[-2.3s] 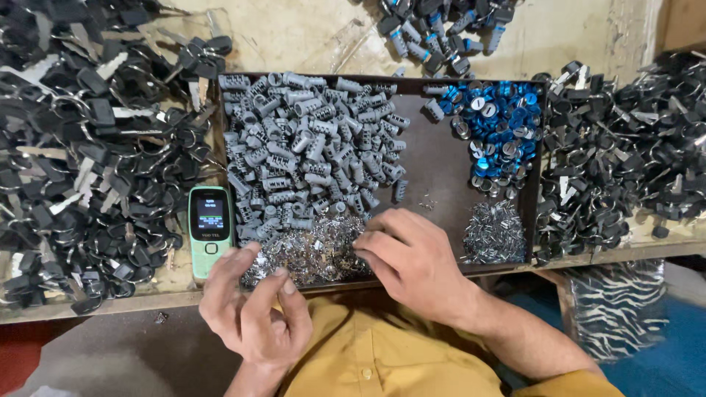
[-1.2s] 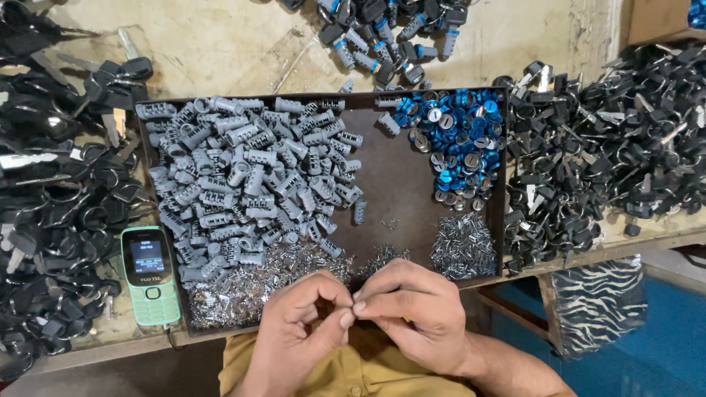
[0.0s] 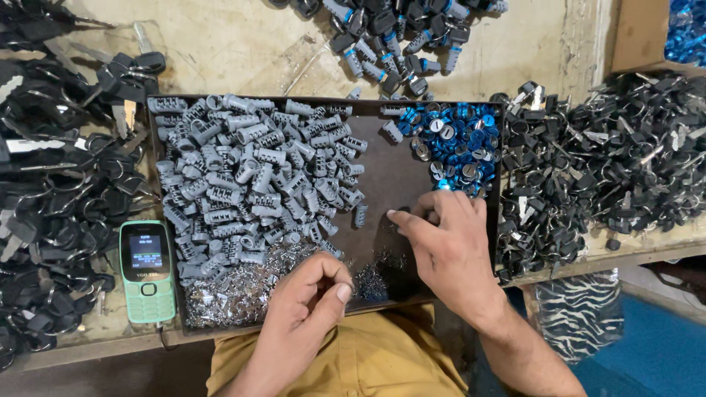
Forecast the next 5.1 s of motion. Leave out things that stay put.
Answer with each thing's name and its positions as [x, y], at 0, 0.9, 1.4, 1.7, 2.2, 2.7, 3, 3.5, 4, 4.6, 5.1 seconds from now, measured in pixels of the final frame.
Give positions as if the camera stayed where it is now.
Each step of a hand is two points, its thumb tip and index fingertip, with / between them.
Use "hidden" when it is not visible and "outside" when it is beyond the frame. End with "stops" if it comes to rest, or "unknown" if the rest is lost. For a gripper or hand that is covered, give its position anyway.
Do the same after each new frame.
grey lock cylinder: [360, 217] [360, 217] [360, 217] [360, 217] [360, 217] [360, 217] [360, 217] [360, 217] [360, 217] [360, 217] [387, 220]
left hand: [346, 292]/[345, 294] [375, 283]/[373, 283] [371, 287]/[366, 287] [359, 283]/[356, 284] [345, 300]/[343, 295] [352, 302]/[348, 300] [367, 299]/[364, 300] [376, 280]/[376, 285] [384, 287]/[380, 290] [371, 278]/[367, 282] [361, 274]/[357, 279]
right hand: [414, 233]/[393, 217] [397, 280]/[393, 276] [388, 285]/[389, 279] [440, 245]/[440, 222] [465, 261]/[469, 252] [472, 261]/[478, 254] [477, 250]/[475, 256] [389, 286]/[402, 280] [387, 292]/[403, 287] [392, 263]/[406, 251] [393, 230]/[389, 193]

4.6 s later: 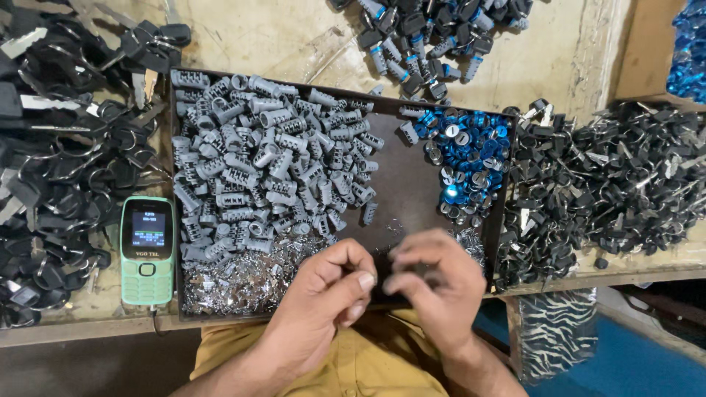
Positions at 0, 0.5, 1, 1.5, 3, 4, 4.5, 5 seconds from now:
grey lock cylinder: [368, 214] [396, 219] [385, 285] [379, 282] hidden hidden hidden [352, 273]
blue lock cap: hidden hidden hidden hidden [405, 240] [331, 277] [341, 280] [358, 275]
black-headed keys on a ring: hidden hidden hidden hidden hidden hidden [564, 207] [391, 286]
left hand: [370, 277]/[366, 281] [361, 273]/[356, 277] [372, 283]/[364, 287] [369, 287]/[361, 286] [364, 292]/[364, 285] [330, 287]/[336, 268] [340, 287]/[346, 271] [359, 278]/[360, 261]
right hand: [392, 264]/[408, 253] [397, 231]/[398, 194] [390, 283]/[387, 266] [389, 287]/[389, 271] [420, 241]/[417, 224] [457, 249]/[466, 224] [567, 203]/[566, 186] [395, 295]/[397, 271]

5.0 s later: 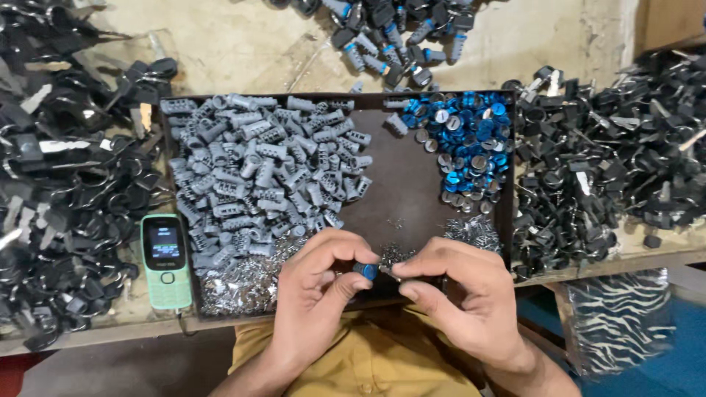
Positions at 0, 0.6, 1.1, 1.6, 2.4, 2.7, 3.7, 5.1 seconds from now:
grey lock cylinder: [360, 269] [364, 275] [367, 280] [361, 280] [352, 281] [362, 264] [395, 205] [395, 205]
blue lock cap: [370, 271] [373, 275] [377, 279] [372, 282] [365, 286] [385, 304] [399, 195] [399, 195]
black-headed keys on a ring: [404, 280] [412, 293] [394, 278] [404, 272] [382, 289] [398, 299] [407, 184] [407, 184]
left hand: [368, 274]/[366, 257] [365, 298]/[379, 275] [373, 287]/[375, 263] [367, 280]/[372, 290] [361, 288]/[363, 274] [376, 309]/[373, 290] [314, 288]/[306, 277] [368, 301]/[364, 302]
right hand: [405, 288]/[404, 264] [409, 302]/[432, 295] [394, 282]/[374, 233] [369, 302]/[374, 271] [396, 295]/[376, 262] [383, 312]/[366, 259] [363, 255]/[359, 243] [427, 229]/[420, 214]

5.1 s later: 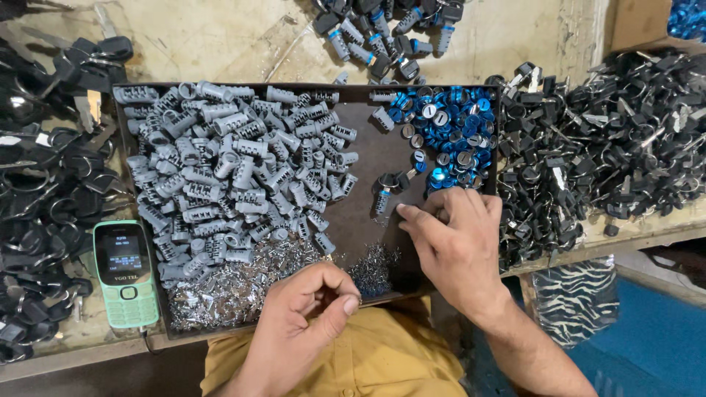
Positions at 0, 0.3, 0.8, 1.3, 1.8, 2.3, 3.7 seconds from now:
left hand: [353, 302]/[348, 303] [360, 295]/[353, 297] [374, 285]/[371, 290] [373, 287]/[370, 290] [351, 289]/[340, 281] [332, 283]/[325, 282] [357, 303]/[353, 301]
right hand: [409, 225]/[403, 210] [414, 238]/[418, 234] [396, 287]/[395, 284] [400, 286]/[397, 282] [417, 232]/[421, 225] [390, 228]/[385, 218] [383, 264]/[391, 242]

